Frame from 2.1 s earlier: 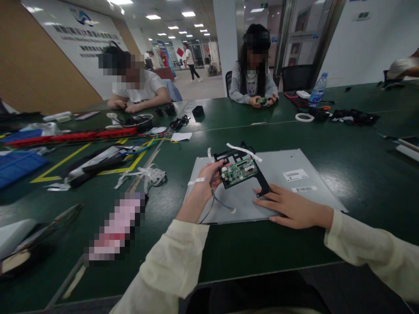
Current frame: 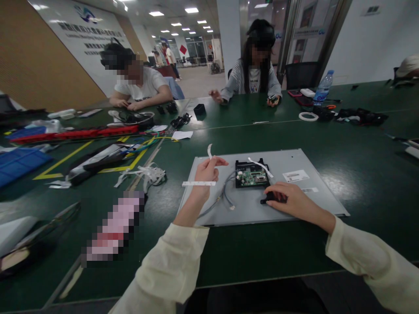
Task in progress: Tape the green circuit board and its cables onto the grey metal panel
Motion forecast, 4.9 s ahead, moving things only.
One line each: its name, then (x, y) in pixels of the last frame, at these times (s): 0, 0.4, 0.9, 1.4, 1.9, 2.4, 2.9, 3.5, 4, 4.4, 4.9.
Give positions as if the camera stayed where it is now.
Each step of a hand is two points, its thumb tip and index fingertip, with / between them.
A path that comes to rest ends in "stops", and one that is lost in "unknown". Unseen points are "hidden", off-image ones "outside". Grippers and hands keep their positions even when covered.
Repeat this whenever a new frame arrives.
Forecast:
white tape strip: (209, 151) (207, 150) (211, 151) (225, 162) (229, 164) (230, 164) (229, 164) (253, 150) (258, 150) stops
white tape strip: (199, 183) (197, 183) (198, 183) (210, 187) (213, 189) (214, 189) (215, 190) (236, 181) (246, 176) stops
left hand: (221, 159)/(225, 164) (218, 157)/(222, 163) (221, 159)/(225, 165) (230, 168)/(235, 173) (234, 170)/(240, 177) (234, 169)/(239, 177) (233, 169)/(238, 177) (249, 158)/(250, 162) (255, 158)/(254, 162) stops
right hand: (269, 204)/(264, 195) (270, 201)/(266, 194) (270, 199)/(265, 191) (270, 202)/(267, 196) (271, 204)/(268, 199) (272, 201)/(268, 196) (272, 201)/(268, 196) (279, 174)/(273, 168) (277, 174)/(267, 158) (279, 178)/(269, 166) (283, 179)/(273, 176)

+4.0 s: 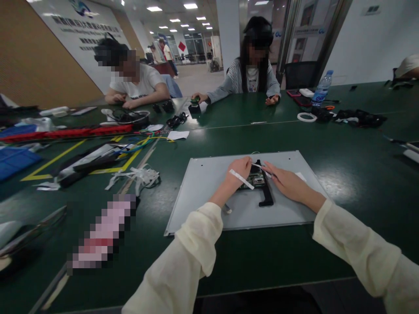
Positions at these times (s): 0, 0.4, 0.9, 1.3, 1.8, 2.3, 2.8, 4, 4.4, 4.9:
white tape strip: (255, 153) (254, 154) (255, 155) (259, 146) (271, 180) (267, 190) stops
white tape strip: (242, 179) (242, 180) (242, 178) (242, 176) (244, 177) (243, 209) (246, 212) (246, 213) (250, 215) (246, 213)
left hand: (251, 160)/(250, 165) (250, 161)/(251, 165) (250, 162)/(251, 165) (255, 156)/(258, 160) (279, 190)/(274, 194) (262, 188)/(259, 197) (260, 191)/(256, 196) (259, 190)/(254, 195) (260, 193)/(254, 196) (251, 191)/(248, 195)
right hand: (273, 178)/(263, 162) (275, 182)/(265, 169) (279, 183)/(269, 180) (280, 175)/(274, 161) (277, 179)/(272, 177) (275, 187)/(270, 185) (275, 189)/(271, 187) (276, 189)/(273, 186) (274, 190)/(272, 187) (284, 186)/(282, 183)

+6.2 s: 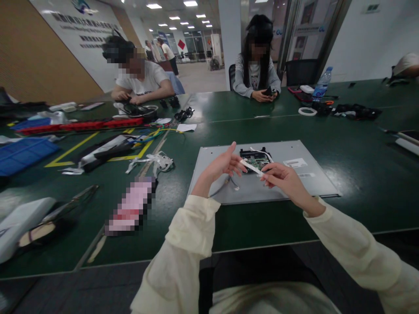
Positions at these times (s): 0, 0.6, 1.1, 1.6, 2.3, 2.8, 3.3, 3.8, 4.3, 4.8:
white tape strip: (252, 167) (255, 169) (240, 162) (231, 157) (233, 154) (234, 154) (232, 160) (231, 160) (234, 150) (230, 160)
left hand: (238, 146)/(245, 165) (248, 163)/(244, 168) (234, 156)/(232, 159) (229, 158)/(229, 157) (225, 171)/(230, 164) (227, 174)/(231, 168) (223, 169)/(230, 164) stops
right hand: (263, 177)/(262, 171) (266, 177)/(262, 174) (249, 171)/(242, 171) (243, 171)/(233, 169) (243, 168)/(234, 164) (243, 167)/(235, 163) (238, 171)/(232, 168) (238, 172)/(231, 171) (242, 159)/(236, 156) (235, 173)/(230, 173)

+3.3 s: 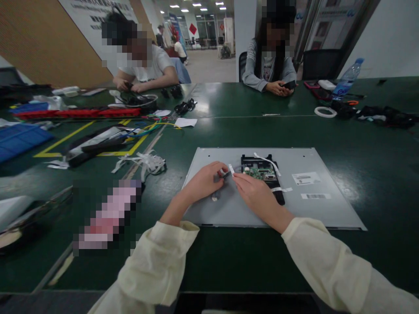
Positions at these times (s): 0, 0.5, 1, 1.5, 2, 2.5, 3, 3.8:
green circuit board with black bracket and cables: (261, 174) (261, 174) (261, 174) (261, 174) (261, 174) (261, 174) (261, 174) (272, 165)
grey metal panel: (266, 185) (266, 185) (266, 185) (266, 185) (266, 185) (266, 185) (266, 185) (281, 180)
white tape strip: (232, 170) (231, 170) (235, 159) (230, 169) (231, 173) (232, 176) (232, 179) (245, 160)
white tape strip: (270, 161) (270, 161) (270, 161) (270, 161) (270, 161) (270, 161) (270, 161) (284, 156)
left hand: (220, 180)/(229, 175) (222, 179)/(230, 177) (222, 179)/(231, 179) (223, 179)/(228, 176) (224, 179)/(232, 173) (229, 180)/(235, 168) (229, 181)/(235, 169) (215, 162)/(214, 149)
right hand: (238, 185)/(231, 179) (237, 187)/(230, 183) (244, 173)/(237, 168) (234, 188)/(228, 185) (233, 188)/(228, 187) (227, 203)/(226, 190) (232, 205)/(228, 200) (232, 196)/(224, 181)

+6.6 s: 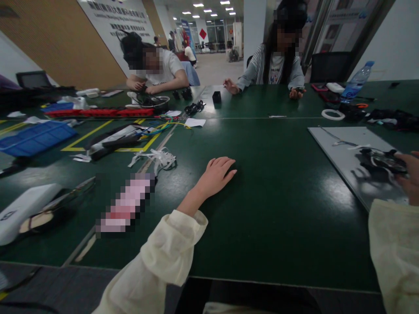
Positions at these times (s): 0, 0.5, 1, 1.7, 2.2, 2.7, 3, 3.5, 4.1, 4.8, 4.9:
green circuit board with black bracket and cables: hidden hidden (397, 140) (286, 169) (279, 180) (281, 183) (284, 182) (288, 185) (290, 188) (296, 187) (288, 182)
white tape strip: hidden hidden (390, 164) (302, 194) (295, 205) (297, 209) (297, 208) (300, 212) (297, 213) (319, 218) (304, 206)
white tape strip: (342, 144) (353, 133) (361, 126) (252, 163) (244, 178) (244, 177) (244, 175) (255, 189) (256, 190) (225, 156) (233, 160)
white tape strip: hidden hidden hidden (304, 150) (292, 157) (294, 158) (297, 157) (298, 157) (303, 156) (306, 155) (297, 156)
left hand: (235, 172)/(237, 163) (236, 173)/(238, 166) (237, 172)/(239, 168) (227, 157)/(231, 154) (235, 161)/(244, 169) (243, 191)/(253, 178) (238, 171)/(245, 169) (245, 178)/(253, 180) (246, 176)/(251, 177) (218, 150)/(221, 150) (220, 151)/(223, 151)

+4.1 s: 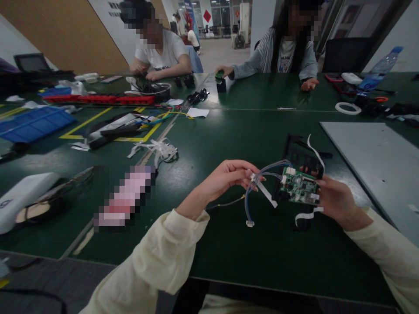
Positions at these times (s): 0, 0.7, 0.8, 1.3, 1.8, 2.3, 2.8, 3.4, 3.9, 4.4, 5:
green circuit board with black bracket and cables: (301, 188) (306, 187) (297, 181) (291, 180) stops
white tape strip: (308, 215) (332, 223) (314, 207) (313, 202) (309, 200) stops
white tape strip: (264, 190) (231, 150) (240, 155) (245, 160) (267, 173) (268, 178) (266, 175) (195, 136) (167, 146) (172, 142) (181, 152)
white tape strip: (317, 154) (320, 152) (309, 152) (298, 159) (299, 165) stops
left hand: (253, 174)/(259, 175) (223, 143)/(226, 143) (226, 145)/(229, 145) (230, 147)/(233, 149) (245, 161)/(248, 163) (257, 171)/(260, 171) (250, 165)/(254, 166) (195, 142)/(197, 140) (190, 155)/(190, 154) (187, 147)/(184, 152) (171, 139)/(166, 138)
right hand: (312, 183)/(304, 173) (317, 177)/(314, 170) (311, 173)/(309, 168) (307, 167)/(306, 158) (297, 176)/(281, 168) (281, 188)/(273, 186) (281, 185)/(273, 182) (318, 165)/(311, 163) (322, 165)/(316, 163) stops

